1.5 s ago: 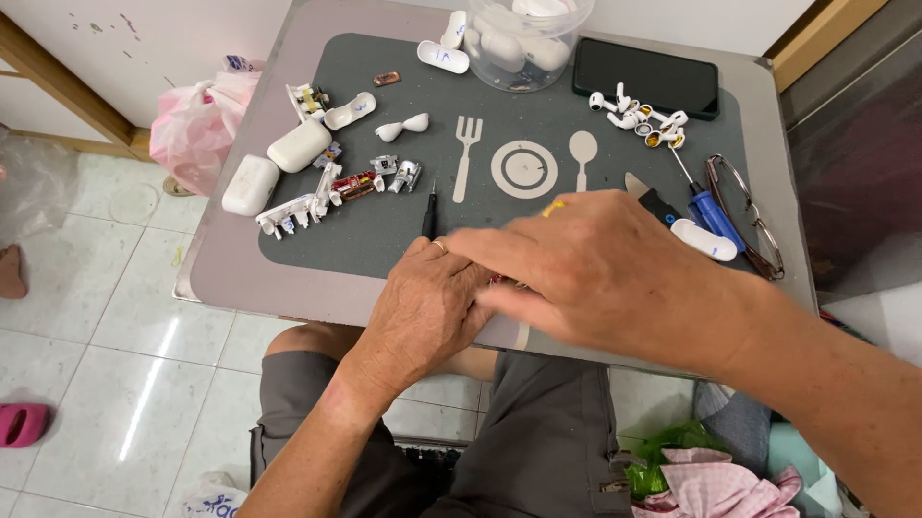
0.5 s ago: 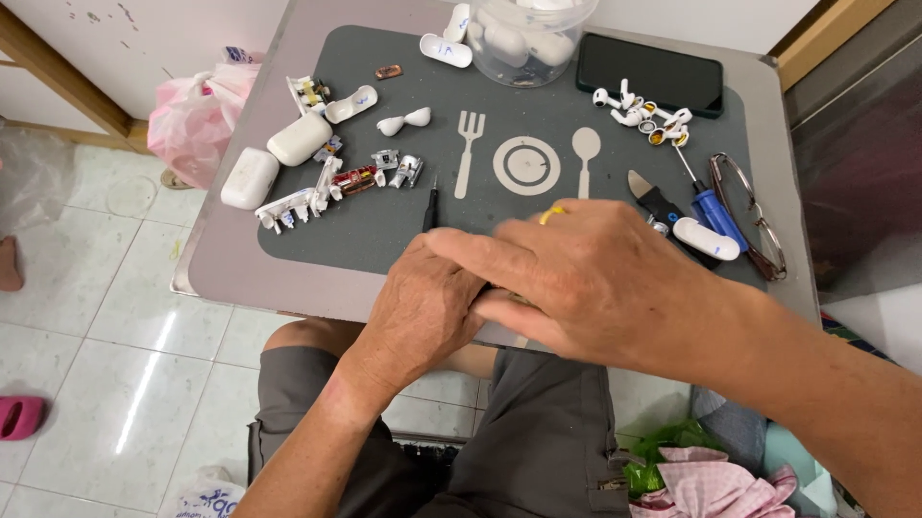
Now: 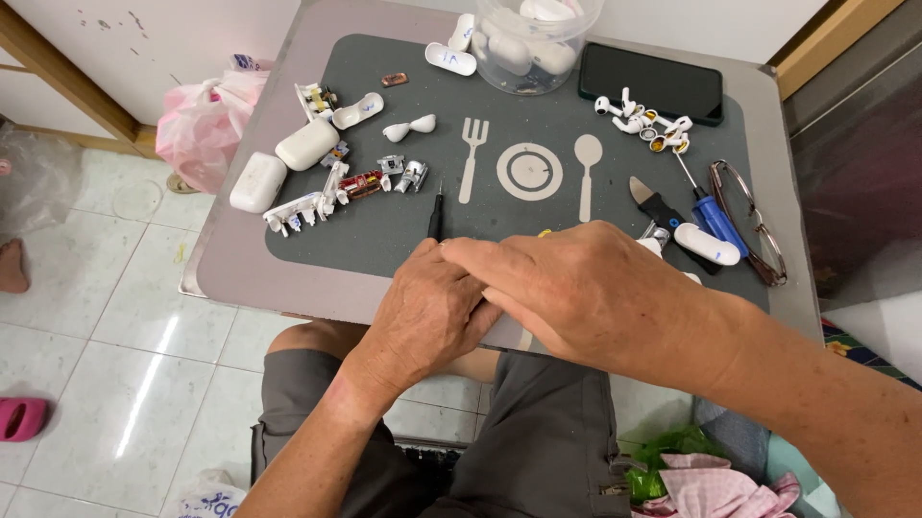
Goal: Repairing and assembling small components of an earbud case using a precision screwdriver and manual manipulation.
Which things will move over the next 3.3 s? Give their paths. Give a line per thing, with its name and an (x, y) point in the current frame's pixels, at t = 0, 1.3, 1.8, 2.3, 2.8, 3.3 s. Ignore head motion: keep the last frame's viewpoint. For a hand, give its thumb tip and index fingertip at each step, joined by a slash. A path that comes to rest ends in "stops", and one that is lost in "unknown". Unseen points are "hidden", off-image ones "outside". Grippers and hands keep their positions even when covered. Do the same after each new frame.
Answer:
black precision screwdriver: hidden (604, 318) (598, 318) (584, 319) (599, 320) (596, 324)
black screwdriver with blue cap: (435, 223) hidden (508, 174) (469, 165) (388, 187) (348, 256)
left hand: (500, 295)/(495, 282) (439, 239)/(438, 191) (498, 197)/(513, 173) (478, 185)/(483, 149) (402, 220)/(407, 187) (330, 234)/(301, 197)
right hand: (506, 291)/(454, 245) (593, 291)/(592, 250) (586, 291)/(583, 250) (586, 297)/(590, 252) (588, 290)/(586, 252) (585, 292)/(583, 252)

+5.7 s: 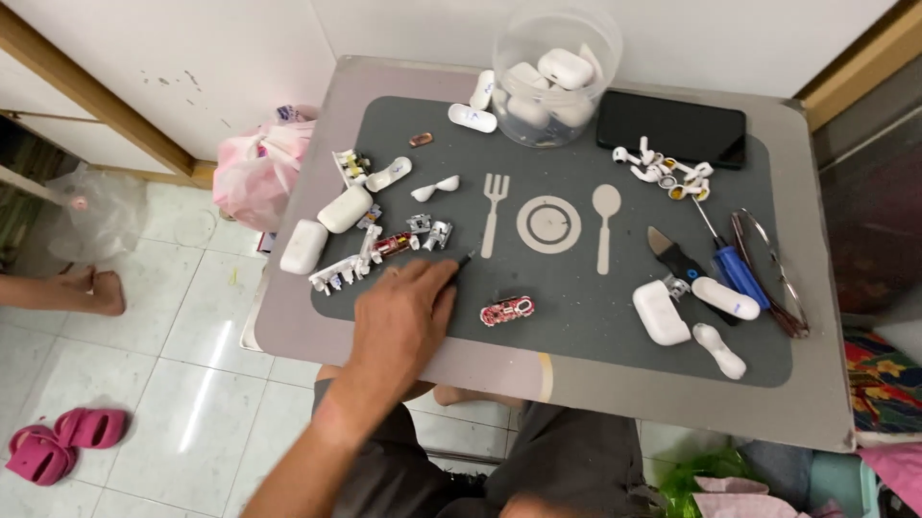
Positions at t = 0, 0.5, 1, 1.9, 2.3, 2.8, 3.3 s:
black precision screwdriver: hidden (601, 357) (594, 369) (595, 366) (595, 366) (591, 363) (618, 394)
black screwdriver with blue cap: (449, 276) (416, 276) stops
red and white circuit assembly: (506, 309) (531, 329) (539, 337) (544, 345) (545, 349) (540, 355) (525, 310)
left hand: (455, 293)/(459, 267) (527, 355)/(526, 311) (527, 343)/(528, 315) (538, 357)/(548, 336) (537, 361)/(549, 342) (538, 364)/(548, 345) (522, 327)/(533, 293)
right hand: (571, 490)/(554, 491) (559, 352)/(558, 328) (551, 352)/(549, 344) (547, 366)/(549, 334) (547, 370)/(549, 339) (547, 375)/(548, 351) (629, 333)/(574, 338)

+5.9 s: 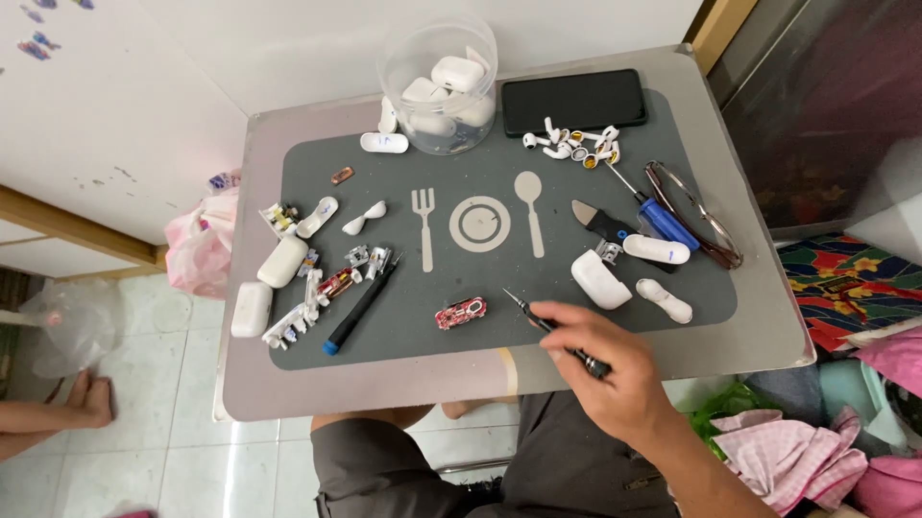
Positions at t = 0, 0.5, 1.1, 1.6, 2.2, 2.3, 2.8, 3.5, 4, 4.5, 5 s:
black precision screwdriver: (562, 338) (552, 325) (521, 310) (533, 320) stops
red and white circuit assembly: (461, 312) (475, 300) (439, 303) (420, 307) (420, 293) (428, 301) (439, 302) stops
white case lid with blue mark: (655, 249) (655, 249) (655, 249) (655, 249) (655, 249) (655, 249) (655, 249) (654, 246) (559, 232) (676, 338) (678, 336)
white earbud case body: (601, 279) (601, 279) (601, 279) (601, 279) (601, 279) (601, 279) (601, 279) (543, 265) (555, 282) stops
right hand: (557, 358)/(545, 347) (558, 366)/(540, 342) (521, 336)/(510, 318) (542, 337)/(536, 322) (782, 307)/(771, 290) (811, 298)/(804, 278) (775, 285)/(778, 268) (764, 276)/(765, 265) (764, 294)/(774, 276) (715, 352)/(688, 316) (729, 351)/(704, 310)

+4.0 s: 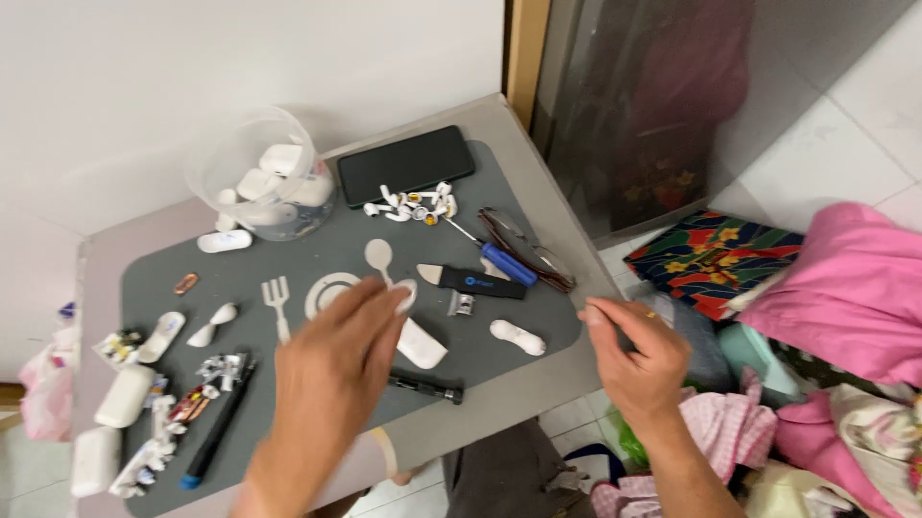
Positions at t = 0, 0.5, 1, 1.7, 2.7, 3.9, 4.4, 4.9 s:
white case lid with blue mark: (402, 295) (532, 370) (536, 367) (560, 318) (323, 435) (291, 458) (296, 443) (297, 434)
small metal hinge: (461, 304) (461, 304) (461, 304) hidden (255, 470) (255, 469) (267, 452) (280, 450)
left hand: (399, 328)/(407, 295) (519, 402)/(522, 376) (527, 395)/(513, 351) (461, 306)/(462, 303) (224, 486)/(240, 471) (245, 495)/(240, 473) (231, 489)/(253, 452) (245, 483)/(260, 454)
right hand: (588, 316)/(590, 299) (555, 381)/(533, 349) (565, 378)/(543, 341) (578, 327)/(566, 291) (310, 450)/(295, 408) (293, 479)/(272, 441) (297, 464)/(278, 427) (288, 465)/(274, 427)

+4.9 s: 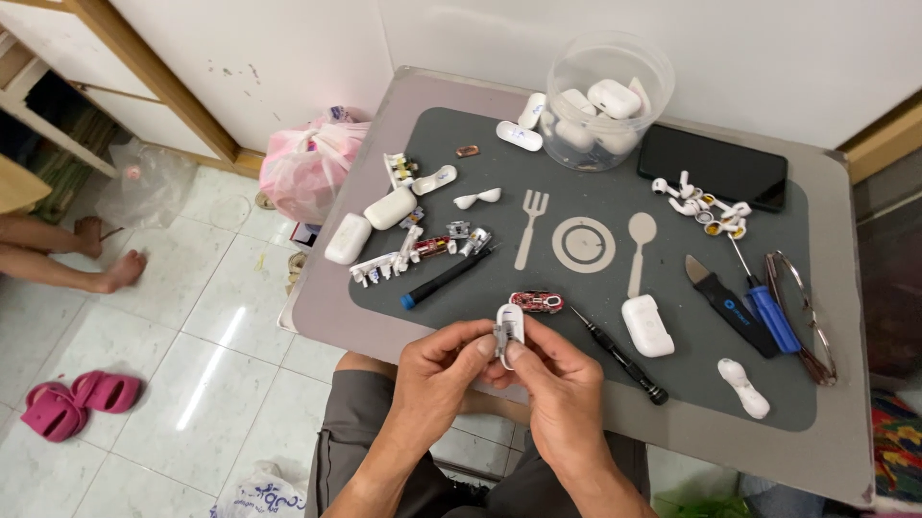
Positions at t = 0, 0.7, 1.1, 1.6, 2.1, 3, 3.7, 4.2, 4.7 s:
white case lid with blue mark: (510, 334) (483, 322) (433, 307) (453, 329) (456, 313) (462, 309) (462, 310) (462, 301) (465, 299)
white contoured lid insert: (743, 387) (743, 387) (743, 387) (735, 376) (731, 385) (772, 461) (507, 355) (500, 354) (476, 310)
small metal hinge: (503, 338) hidden hidden hidden hidden (449, 302) (458, 306) (455, 295) (465, 287)
left hand: (487, 346)/(500, 332) (452, 330)/(464, 325) (426, 299)/(441, 302) (452, 321)/(467, 306) (455, 308)/(464, 286) (467, 312)/(469, 288) (461, 318)/(470, 298) (452, 307)/(469, 287) (443, 288)/(471, 286)
right hand: (514, 355)/(510, 317) (531, 346)/(531, 325) (568, 425)/(570, 409) (729, 388)/(749, 377) (725, 396)/(754, 371) (773, 486)/(773, 472) (526, 357)/(520, 340) (523, 362)/(515, 342) (495, 322)/(495, 300)

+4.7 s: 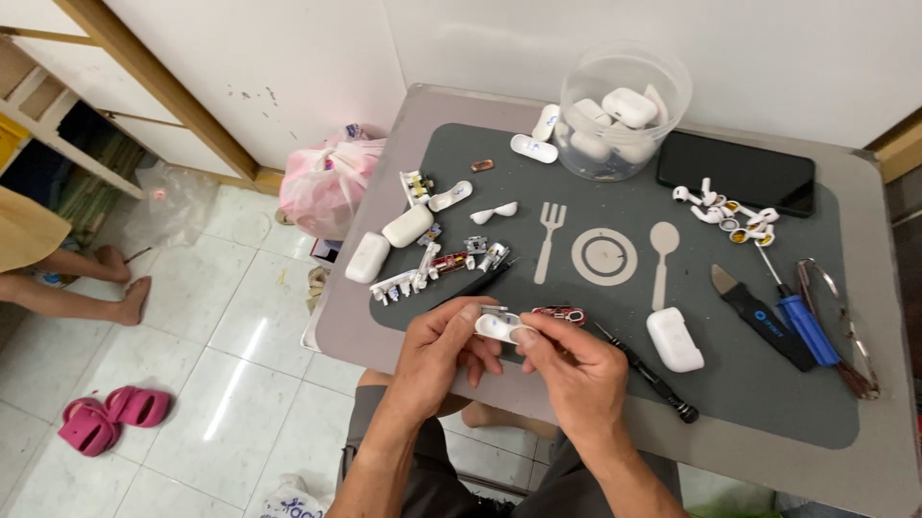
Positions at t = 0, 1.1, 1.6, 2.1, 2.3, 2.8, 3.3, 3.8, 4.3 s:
white case lid with blue mark: (493, 321) (491, 342) (490, 342) (495, 347) (498, 345) (490, 338) (491, 348) (498, 355) (496, 344)
white contoured lid insert: (504, 331) (485, 346) (482, 345) (486, 352) (488, 352) (480, 345) hidden hidden hidden
small metal hinge: (493, 309) (495, 336) (493, 336) (498, 342) (501, 338) (489, 332) (490, 345) stops
left hand: (470, 310)/(497, 306) (509, 356)/(515, 336) (495, 353)/(502, 336) (501, 359)/(507, 340) (498, 356)/(511, 337) (483, 344)/(497, 323) (485, 360)/(493, 337) (479, 357)/(493, 348) (467, 334)/(491, 328)
right hand: (525, 343)/(524, 320) (514, 357)/(516, 329) (513, 360)/(512, 337) (516, 358)/(511, 344) (519, 358)/(512, 347) (519, 363)/(505, 334) (521, 365)/(510, 342) (524, 366)/(526, 373) (523, 365)/(519, 337)

